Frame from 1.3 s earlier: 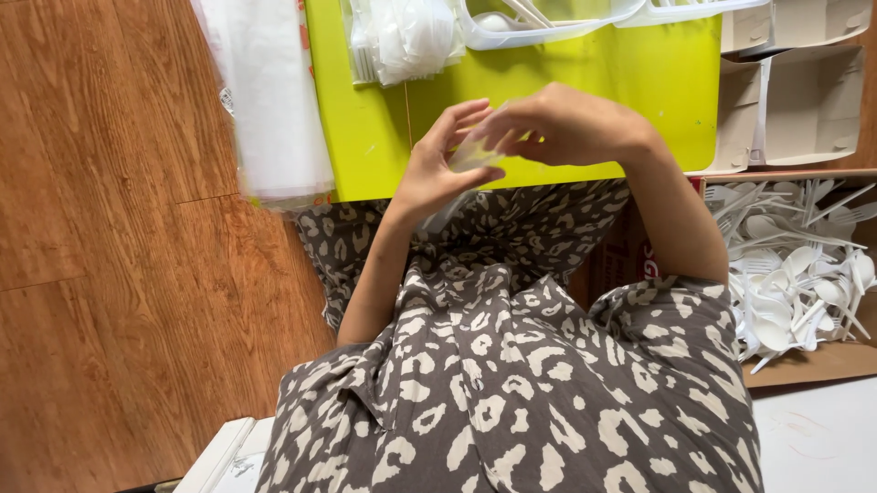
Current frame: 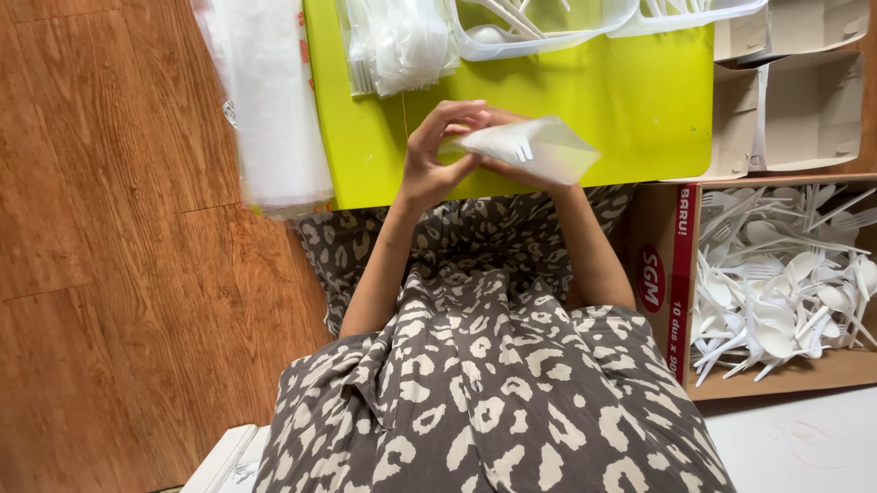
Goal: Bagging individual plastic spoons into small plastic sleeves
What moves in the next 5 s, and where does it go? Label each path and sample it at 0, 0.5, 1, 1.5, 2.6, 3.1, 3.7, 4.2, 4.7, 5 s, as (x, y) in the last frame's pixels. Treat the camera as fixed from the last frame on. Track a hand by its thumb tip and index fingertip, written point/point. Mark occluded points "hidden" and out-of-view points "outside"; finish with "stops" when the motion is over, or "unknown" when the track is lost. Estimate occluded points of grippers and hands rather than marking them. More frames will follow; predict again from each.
clear plastic sleeve with white spoon and fork: (523, 148) (503, 69) (471, 68) (505, 63) (444, 135) (466, 132) (475, 133) (463, 131) (434, 147) (463, 143)
left hand: (491, 150)/(483, 105) (487, 148)/(480, 126) (505, 166)/(489, 152) (508, 171)/(499, 155) (402, 135)/(375, 105) (410, 140)/(391, 99) (499, 168)/(459, 106) (445, 160)/(383, 92) (394, 120)/(414, 90) (437, 124)/(448, 75)
right hand: (471, 164)/(475, 137) (487, 143)/(489, 116) (488, 129)/(507, 130) (493, 123)/(500, 119) (483, 131)/(501, 86) (419, 166)/(424, 113) (456, 162)/(501, 85) (440, 160)/(499, 94) (455, 146)/(461, 104) (474, 139)/(473, 117)

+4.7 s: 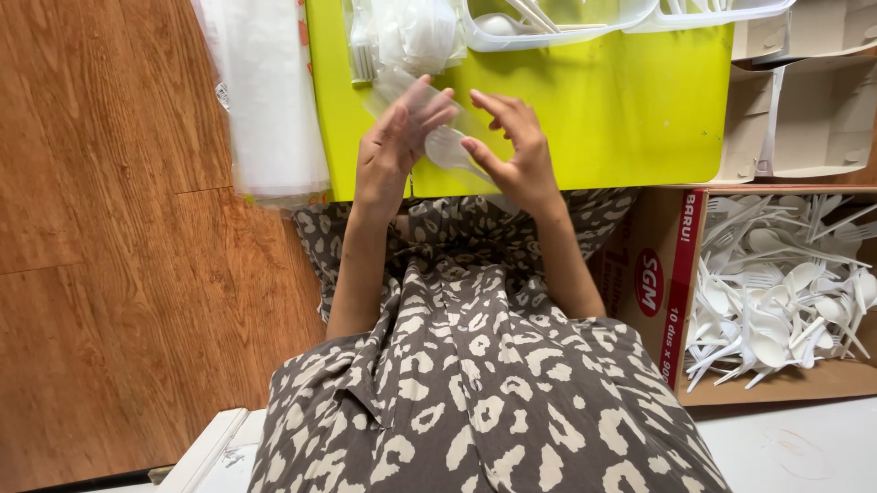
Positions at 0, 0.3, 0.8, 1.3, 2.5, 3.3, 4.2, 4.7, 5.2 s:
clear plastic sleeve with white spoon and fork: (444, 142) (474, 141) (505, 125) (513, 135) (488, 133) (491, 136) (484, 140) (485, 163) (476, 168)
left hand: (404, 114)/(425, 82) (450, 121)/(463, 69) (484, 137)/(482, 120) (488, 148)/(485, 138) (478, 126)/(476, 119) (479, 124)/(480, 112) (467, 115)/(472, 105) (458, 130)/(472, 124) (469, 138)/(470, 120)
right hand: (465, 143)/(474, 99) (486, 137)/(486, 114) (486, 138)/(540, 78) (499, 137)/(522, 90) (504, 135)/(511, 117) (487, 133)/(499, 125) (512, 130)/(509, 110) (516, 124)/(516, 121) (517, 132)/(507, 125)

